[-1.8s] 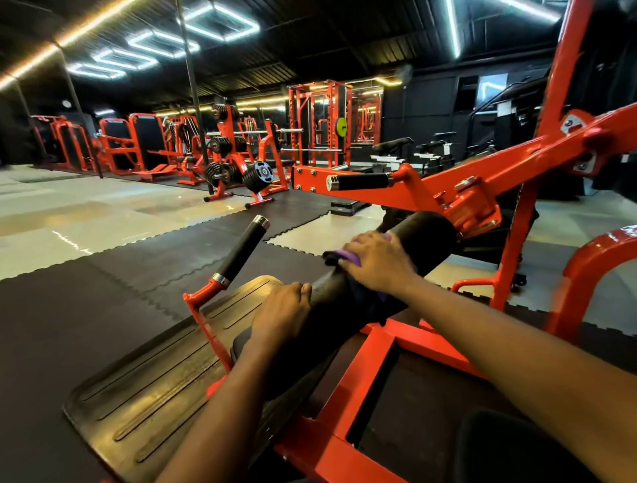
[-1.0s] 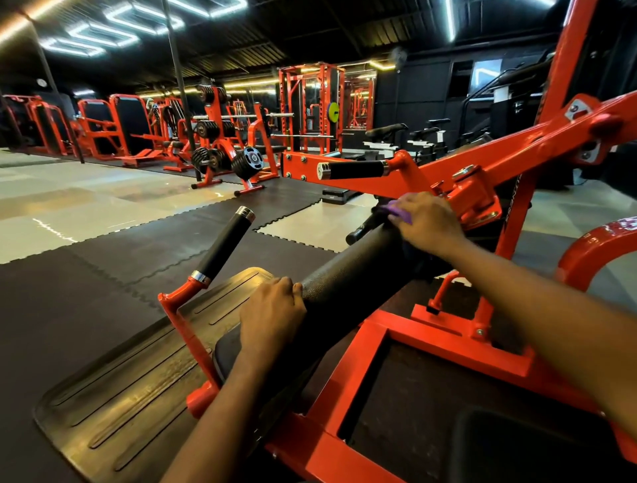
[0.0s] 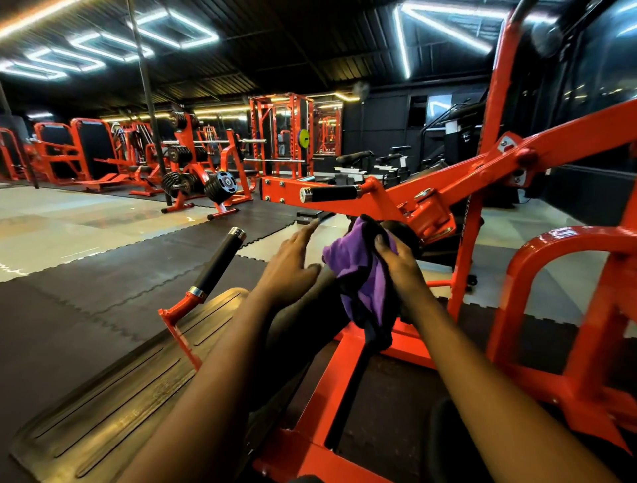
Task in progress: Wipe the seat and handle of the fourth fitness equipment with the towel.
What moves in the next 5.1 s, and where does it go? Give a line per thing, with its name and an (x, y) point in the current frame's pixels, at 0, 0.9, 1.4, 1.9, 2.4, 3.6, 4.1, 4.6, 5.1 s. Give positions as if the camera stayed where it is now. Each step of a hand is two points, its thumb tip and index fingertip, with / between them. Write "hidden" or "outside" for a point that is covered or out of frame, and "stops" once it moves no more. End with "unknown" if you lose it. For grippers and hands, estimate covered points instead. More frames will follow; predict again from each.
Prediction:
purple and black towel: (362, 277) (365, 296) (364, 290) (380, 283) (401, 259) (390, 295) (380, 283) (356, 254) (372, 239)
left hand: (321, 267)/(321, 224) (336, 245)/(337, 218) (375, 233)/(362, 231) (336, 232)/(344, 212) (303, 195)/(303, 209) (381, 218)/(386, 206) (341, 261)/(337, 250) (328, 243)/(311, 235) (332, 299)/(314, 280)
right hand: (373, 235)/(363, 234) (376, 231)/(390, 235) (385, 250)/(386, 241) (433, 216)/(425, 220) (519, 198)/(497, 225) (393, 228)/(394, 229) (411, 227)/(402, 221) (354, 216)/(359, 203) (374, 227)/(374, 218)

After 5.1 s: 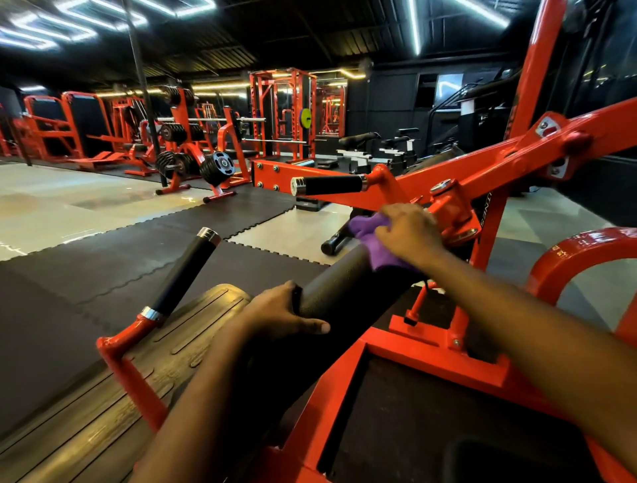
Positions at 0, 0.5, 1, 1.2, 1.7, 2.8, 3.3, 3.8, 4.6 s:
purple and black towel: (378, 242) (364, 270) (296, 318) (301, 310) (268, 345) (223, 399) (224, 378) (224, 377) (222, 397)
left hand: (327, 324)/(306, 293) (283, 350)/(254, 309) (226, 430)/(209, 359) (193, 432)/(182, 375) (183, 453)/(168, 402) (225, 359)/(199, 328) (220, 343)/(217, 338) (279, 353)/(265, 325) (225, 364)/(207, 345)
right hand: (382, 229)/(383, 217) (343, 254)/(345, 248) (260, 325)/(262, 310) (276, 302)/(284, 293) (251, 327)/(255, 317) (303, 293)/(297, 288) (314, 286)/(312, 282) (317, 287)/(313, 283) (350, 324)/(350, 294)

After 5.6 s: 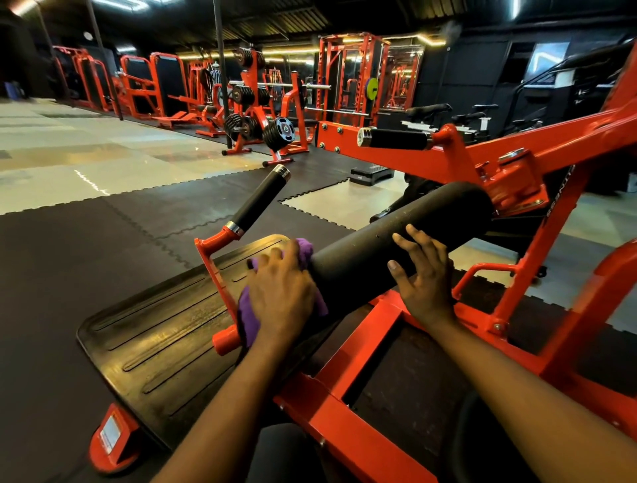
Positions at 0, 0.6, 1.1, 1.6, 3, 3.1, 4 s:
purple and black towel: (284, 289) (347, 260) (404, 214) (379, 233) (457, 194) (447, 197) (420, 220)
left hand: (304, 267)/(303, 250) (295, 255)/(298, 251) (286, 274)/(287, 275) (304, 255)/(308, 253) (331, 266)/(324, 256) (334, 272)/(326, 260) (284, 295)/(274, 285)
right hand: (397, 259)/(398, 235) (386, 227)/(379, 215) (398, 215)/(405, 196) (387, 229)/(378, 209) (445, 188)/(442, 171) (436, 197)/(434, 183) (384, 217)/(381, 205)

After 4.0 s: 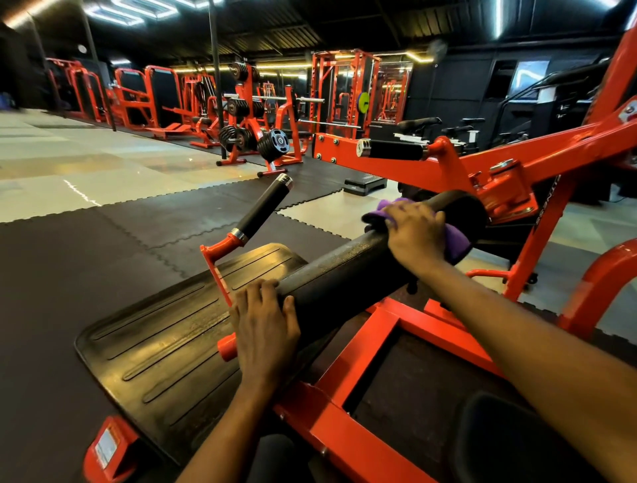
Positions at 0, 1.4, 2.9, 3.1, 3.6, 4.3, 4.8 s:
purple and black towel: (418, 227) (278, 318) (299, 284) (278, 295) (287, 281) (316, 266) (275, 291)
left hand: (289, 300)/(278, 291) (260, 260)/(250, 262) (313, 275)/(307, 255) (279, 285)/(269, 260) (292, 269)/(288, 255) (346, 253)/(343, 235) (308, 262)/(304, 256)
right hand: (384, 225)/(380, 213) (302, 274)/(308, 265) (396, 248)/(410, 231) (402, 254)/(416, 237) (407, 244)/(426, 237) (413, 250)/(428, 242) (413, 255)/(426, 248)

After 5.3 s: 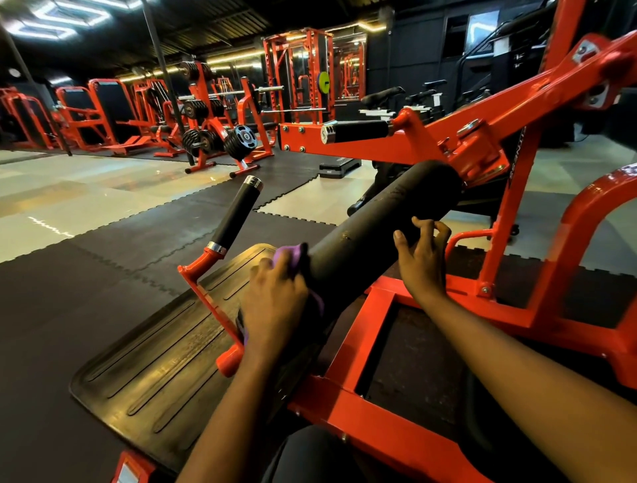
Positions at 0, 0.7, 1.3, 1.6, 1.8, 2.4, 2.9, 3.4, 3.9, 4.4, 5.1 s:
purple and black towel: (293, 279) (338, 236) (338, 241) (362, 215) (371, 226) (397, 181) (436, 172) (418, 179) (379, 208) (343, 239) (285, 293)
left hand: (297, 273)/(293, 249) (380, 224)/(367, 214) (298, 261)/(299, 269) (299, 262)/(299, 270) (299, 265)/(299, 270) (299, 264)/(298, 270) (308, 275)/(298, 268) (325, 298)/(305, 276) (295, 299)/(280, 287) (278, 310)/(272, 286) (260, 268)/(257, 258)
right hand: (398, 233)/(411, 222) (404, 237)/(414, 225) (320, 235)/(329, 212) (359, 205)/(361, 193) (369, 213)/(365, 203) (404, 172)/(395, 164) (436, 159)/(424, 148) (413, 170)/(413, 160) (361, 209)/(358, 199) (335, 230)/(333, 220) (296, 255)/(280, 261)

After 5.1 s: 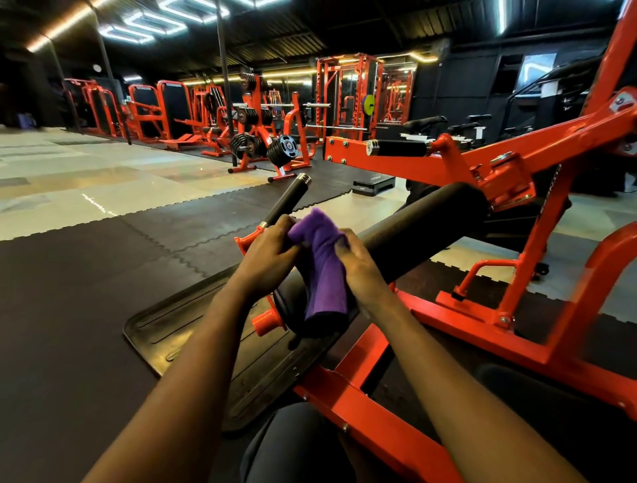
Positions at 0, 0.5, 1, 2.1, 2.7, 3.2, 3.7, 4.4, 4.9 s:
purple and black towel: (321, 267) (323, 282) (315, 281) (309, 278) (326, 274) (349, 243) (347, 264) (370, 244) (396, 234)
left hand: (306, 243)/(305, 235) (333, 265)/(311, 245) (312, 252)/(313, 254) (305, 254)/(303, 251) (326, 254)/(322, 248) (374, 225)/(369, 221) (352, 252)/(351, 233) (404, 233)/(405, 209) (406, 218)/(411, 199)
right hand: (335, 238)/(321, 241) (361, 237)/(364, 235) (385, 237)/(393, 219) (395, 258)/(410, 234) (420, 233)/(431, 217) (430, 236)/(431, 216) (439, 238)/(433, 215) (466, 242)/(446, 215) (462, 222)/(467, 205)

